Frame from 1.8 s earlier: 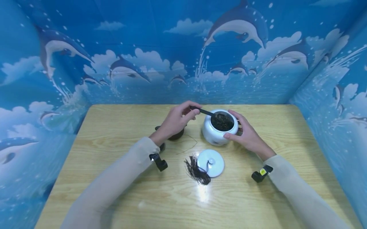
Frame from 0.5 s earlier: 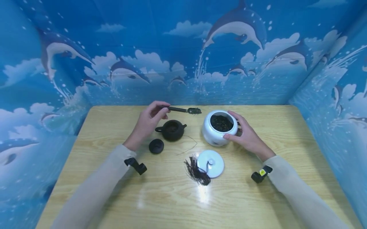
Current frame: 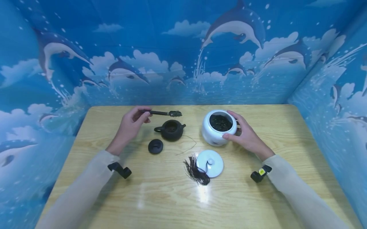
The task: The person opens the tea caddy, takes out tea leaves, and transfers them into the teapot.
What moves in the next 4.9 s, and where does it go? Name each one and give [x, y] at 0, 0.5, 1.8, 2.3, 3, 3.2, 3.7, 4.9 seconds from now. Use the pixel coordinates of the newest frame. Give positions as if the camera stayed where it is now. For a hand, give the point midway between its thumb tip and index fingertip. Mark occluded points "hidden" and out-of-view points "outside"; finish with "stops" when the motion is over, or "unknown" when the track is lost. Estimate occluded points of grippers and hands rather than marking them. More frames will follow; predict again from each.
black tea scoop: [162, 113] [160, 120] [157, 118] [154, 121] [141, 117] [140, 118] [139, 120] [141, 123]
left hand: [149, 111] [147, 117] [146, 117] [142, 118] [131, 116] [130, 117] [129, 121] [129, 124]

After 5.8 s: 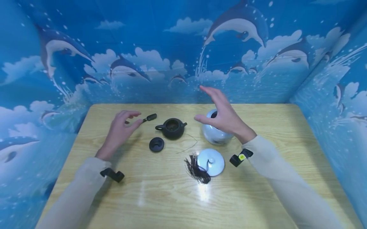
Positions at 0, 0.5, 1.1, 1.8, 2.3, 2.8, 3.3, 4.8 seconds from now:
dark round teapot lid: [157, 144] [157, 144] [157, 144] [156, 144] [157, 144] [156, 133] [163, 123] [172, 124]
left hand: [140, 116] [149, 122] [159, 138] [158, 144] [156, 144] [156, 133] [164, 122] [173, 124]
right hand: [198, 102] [178, 113] [171, 126] [177, 126] stops

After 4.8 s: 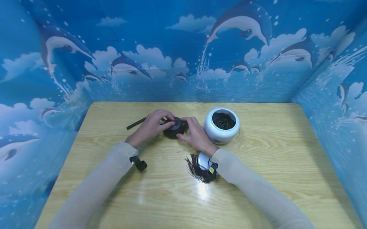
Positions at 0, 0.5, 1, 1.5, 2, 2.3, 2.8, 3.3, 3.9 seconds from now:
left hand: [174, 123] [174, 123] [174, 120] [183, 123] [198, 136] [203, 144] [213, 160] stops
right hand: [178, 126] [179, 126] [179, 122] [189, 112] [210, 108] [216, 113] [221, 118] [223, 120] [226, 121]

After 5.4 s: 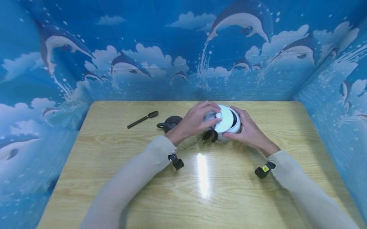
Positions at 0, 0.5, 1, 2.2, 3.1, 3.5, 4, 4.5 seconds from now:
left hand: [221, 117] [224, 115] [228, 114] stops

